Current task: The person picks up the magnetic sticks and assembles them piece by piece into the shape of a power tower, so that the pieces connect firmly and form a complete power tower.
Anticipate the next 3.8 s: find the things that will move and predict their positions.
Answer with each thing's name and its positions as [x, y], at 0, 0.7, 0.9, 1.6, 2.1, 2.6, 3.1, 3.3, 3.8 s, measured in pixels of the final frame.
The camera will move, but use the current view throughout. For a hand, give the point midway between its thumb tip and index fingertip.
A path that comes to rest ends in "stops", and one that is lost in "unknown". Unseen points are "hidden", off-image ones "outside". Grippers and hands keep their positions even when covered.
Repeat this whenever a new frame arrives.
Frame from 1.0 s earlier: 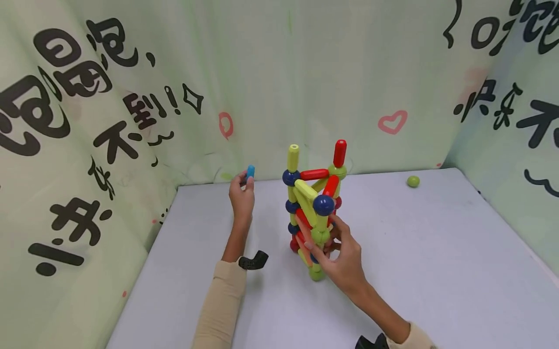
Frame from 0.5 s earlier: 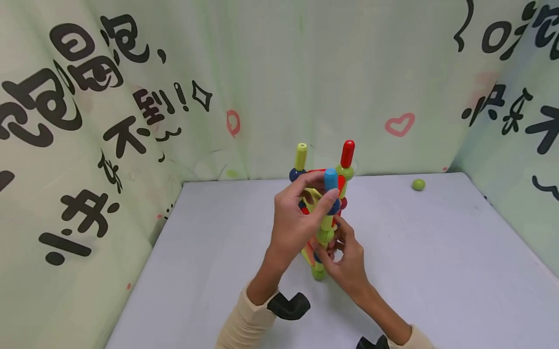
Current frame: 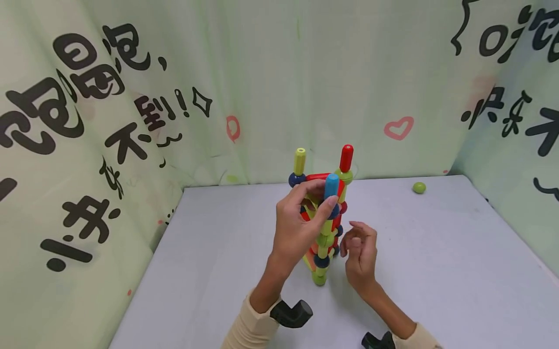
green magnetic ball: [419, 187] [415, 190] [414, 190] [381, 143] [349, 138] [349, 138] [329, 143] [322, 146] [322, 146]
short red magnetic stick: [346, 158] [346, 158] [346, 158] [346, 158] [346, 158] [346, 159] [337, 161] stops
left hand: [337, 193] [296, 172] [304, 167] [309, 172] [308, 172] [308, 165] [313, 167] stops
right hand: [357, 225] [414, 183] [415, 190] [385, 143] [352, 136] [354, 161] [344, 164] [343, 166] [332, 189]

